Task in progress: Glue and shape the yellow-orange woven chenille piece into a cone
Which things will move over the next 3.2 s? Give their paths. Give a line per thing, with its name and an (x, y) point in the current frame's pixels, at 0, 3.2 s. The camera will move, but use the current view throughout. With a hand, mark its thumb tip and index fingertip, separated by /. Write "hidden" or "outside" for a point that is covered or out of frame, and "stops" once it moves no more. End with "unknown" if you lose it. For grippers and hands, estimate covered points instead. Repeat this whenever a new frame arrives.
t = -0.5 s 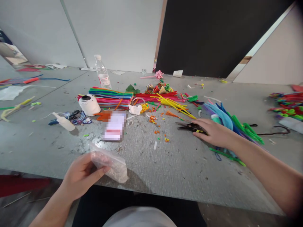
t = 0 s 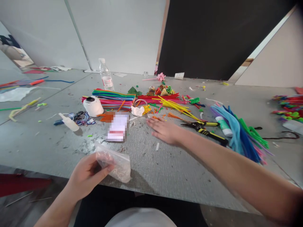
clear plastic bag of white beads: (116, 165) (146, 125)
left hand: (111, 166)/(112, 162) (81, 85)/(101, 82)
right hand: (151, 134)/(146, 123) (127, 108)/(127, 114)

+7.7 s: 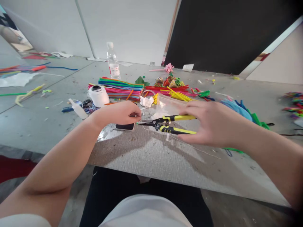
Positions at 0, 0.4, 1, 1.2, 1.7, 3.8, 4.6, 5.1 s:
yellow and black snips: (167, 124) (167, 125) (173, 125) (173, 128) (180, 132) (208, 118) stops
thin clear piece of string: (151, 129) (150, 130) (194, 143) stops
left hand: (139, 119)/(136, 122) (136, 118)/(135, 122) (137, 117)/(135, 121) (137, 118)/(134, 122) (130, 110)/(126, 112) (130, 99)/(125, 97) (136, 101)/(133, 102) (149, 111)/(147, 112)
right hand: (178, 134)/(180, 119) (178, 134)/(179, 123) (186, 131)/(186, 124) (186, 137)/(183, 122) (196, 141)/(193, 123) unknown

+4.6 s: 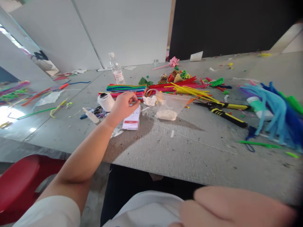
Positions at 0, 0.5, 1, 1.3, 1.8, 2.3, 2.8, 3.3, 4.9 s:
thin clear piece of string: (204, 141) (204, 141) (191, 140) (160, 143) (168, 130) (161, 131) (154, 127) (155, 129) (155, 130)
left hand: (136, 102)/(134, 103) (147, 110)/(146, 111) (171, 136)/(175, 125) (175, 125)/(172, 133) (174, 127)/(168, 134) (170, 129)/(162, 136) (133, 107)/(134, 102) (126, 110)/(127, 108) (128, 121)/(123, 116)

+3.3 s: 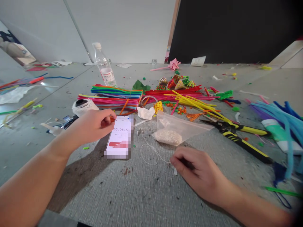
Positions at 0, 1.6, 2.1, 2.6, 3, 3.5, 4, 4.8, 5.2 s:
thin clear piece of string: (151, 155) (152, 156) (152, 156) (152, 156) (152, 156) (151, 155) (169, 164) (165, 160) (165, 160)
left hand: (114, 126)/(116, 122) (115, 142)/(109, 133) unknown
right hand: (172, 159)/(177, 170) (171, 158)/(177, 169) (171, 159)/(177, 169) (171, 158)/(176, 168) (172, 160)/(177, 169) (170, 159)/(174, 169) (175, 169)/(177, 177) (170, 163)/(171, 170) (174, 157)/(184, 177)

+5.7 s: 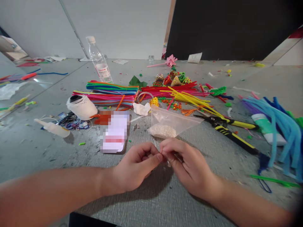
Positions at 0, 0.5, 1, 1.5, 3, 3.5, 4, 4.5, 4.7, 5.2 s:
clear plastic bag of white beads: (168, 125) (168, 125) (164, 124) hidden (169, 143) (169, 142) (170, 144) (170, 144) (170, 141) (169, 139)
thin clear piece of string: (161, 153) (157, 155) (155, 158) (137, 165) (166, 172) (165, 171) (162, 159) (163, 160) (161, 156) (160, 153)
left hand: (166, 153)/(156, 160) (166, 150)/(153, 158) (152, 141)/(146, 150) (135, 130)/(126, 136) (173, 165)/(161, 173) (170, 159)/(158, 173) (166, 166)/(152, 176) (170, 171)/(156, 181) (170, 169)/(157, 180) (170, 172)/(160, 181)
right hand: (168, 153)/(163, 155) (165, 153)/(164, 159) (176, 113)/(174, 115) unknown

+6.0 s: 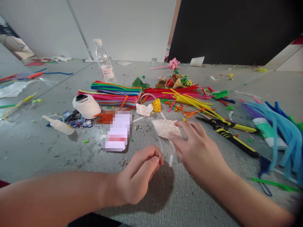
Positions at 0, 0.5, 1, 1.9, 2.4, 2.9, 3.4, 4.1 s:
thin clear piece of string: (161, 149) (160, 157) stops
tiny white bead: hidden hidden (170, 152) (169, 167) (170, 166) (169, 166) (168, 166) (166, 168)
left hand: (155, 157)/(159, 168) (154, 151)/(151, 163) (159, 152)/(152, 164) (159, 165)/(155, 175) (159, 162)/(154, 174) (159, 162)/(155, 174) (160, 163)/(155, 175) (161, 164)/(155, 174)
right hand: (175, 139)/(172, 139) (172, 147)/(168, 145) (175, 156)/(171, 155) (166, 169)/(165, 167) (167, 168)/(167, 168) (169, 167)/(166, 166) (167, 168)/(165, 167) (167, 169)/(164, 169)

